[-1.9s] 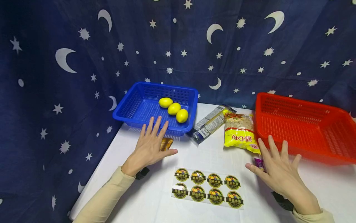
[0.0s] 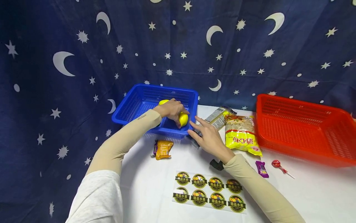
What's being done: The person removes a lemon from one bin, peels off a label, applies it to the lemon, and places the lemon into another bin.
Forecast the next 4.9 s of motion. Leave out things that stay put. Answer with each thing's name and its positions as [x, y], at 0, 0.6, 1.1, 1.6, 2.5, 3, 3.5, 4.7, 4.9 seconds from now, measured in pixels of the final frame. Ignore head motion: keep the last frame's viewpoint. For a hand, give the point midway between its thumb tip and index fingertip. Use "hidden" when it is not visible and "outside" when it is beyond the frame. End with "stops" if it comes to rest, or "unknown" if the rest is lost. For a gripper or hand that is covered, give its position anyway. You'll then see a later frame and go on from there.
yellow lemon: [183, 119] [178, 108] [190, 152] [208, 160] [206, 159] [218, 157] stops
round black and gold sticker: [199, 181] [199, 181] [199, 181] [199, 181] [199, 181] [199, 181] [203, 182] [217, 154] [217, 155]
left hand: [187, 121] [183, 110] [196, 151] [213, 160] [208, 157] [199, 182] [201, 183] [217, 151] [217, 151]
right hand: [191, 126] [200, 130] [224, 148] [219, 154] [214, 159] [219, 189] [223, 180] [219, 161] [218, 160]

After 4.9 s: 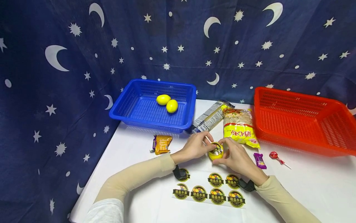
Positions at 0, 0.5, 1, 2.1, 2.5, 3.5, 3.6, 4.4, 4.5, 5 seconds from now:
yellow lemon: [216, 152] [216, 153] [217, 152] [278, 112] [274, 111] [274, 121] stops
round black and gold sticker: [216, 149] [216, 148] [216, 147] [280, 109] [274, 108] [275, 116] stops
left hand: [216, 145] [216, 146] [215, 148] [248, 132] [268, 128] [253, 117] [237, 109] [176, 106] stops
right hand: [217, 154] [219, 148] [220, 147] [274, 111] [273, 110] [276, 111] [272, 109] [192, 124] [190, 125] [188, 127]

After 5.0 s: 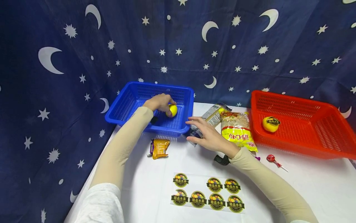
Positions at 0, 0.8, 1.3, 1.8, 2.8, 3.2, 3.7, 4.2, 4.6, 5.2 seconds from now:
yellow lemon: [172, 111] [194, 141] [205, 156] stops
round black and gold sticker: [180, 180] [180, 180] [180, 180] [180, 180] [186, 181] [200, 155] [207, 153] stops
left hand: [175, 110] [197, 140] [210, 157] [203, 155] [188, 177] [200, 154] [207, 151] [207, 152] [205, 152] [204, 154]
right hand: [187, 130] [212, 144] [211, 156] [210, 155] [204, 191] [210, 168] [206, 156] [209, 153] [207, 154] [205, 156]

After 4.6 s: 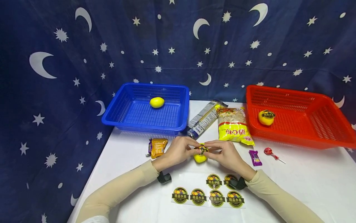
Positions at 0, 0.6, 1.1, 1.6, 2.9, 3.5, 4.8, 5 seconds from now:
yellow lemon: [201, 154] [202, 154] [235, 140] [290, 109] hidden [303, 124] stops
yellow lemon: [157, 102] [157, 102] [157, 102] [157, 102] [157, 102] [157, 102] [165, 100] [177, 113]
round black and gold sticker: [202, 149] [204, 150] [238, 138] [292, 106] hidden [293, 121] hidden hidden
left hand: [202, 149] [201, 151] [226, 135] [256, 123] [225, 120] [170, 98] [168, 101] [181, 114]
right hand: [205, 151] [202, 152] [236, 139] [289, 108] [260, 113] [186, 121] [189, 127] [201, 132]

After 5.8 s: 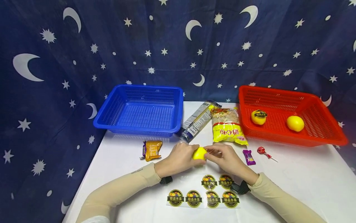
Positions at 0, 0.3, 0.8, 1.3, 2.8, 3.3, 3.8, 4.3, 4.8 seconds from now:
round black and gold sticker: [209, 182] [209, 182] [209, 182] [209, 182] [211, 184] [212, 186] [202, 152] [202, 149] [201, 149]
left hand: [203, 159] [203, 154] [195, 154] [206, 188] [210, 186] [212, 183] [205, 150] stops
right hand: [205, 154] [205, 152] [209, 156] [222, 185] [221, 187] [221, 187] [210, 157] [201, 154] [204, 150]

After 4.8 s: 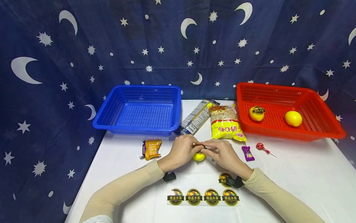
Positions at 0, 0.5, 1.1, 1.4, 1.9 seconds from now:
yellow lemon: [199, 154] [199, 153] [205, 154] [242, 130] [277, 106]
round black and gold sticker: [200, 147] [199, 148] [206, 150] [244, 128] [278, 103]
left hand: [204, 147] [198, 149] [204, 149] [222, 136] [248, 121]
right hand: [203, 148] [203, 149] [203, 153] [241, 130] [276, 105]

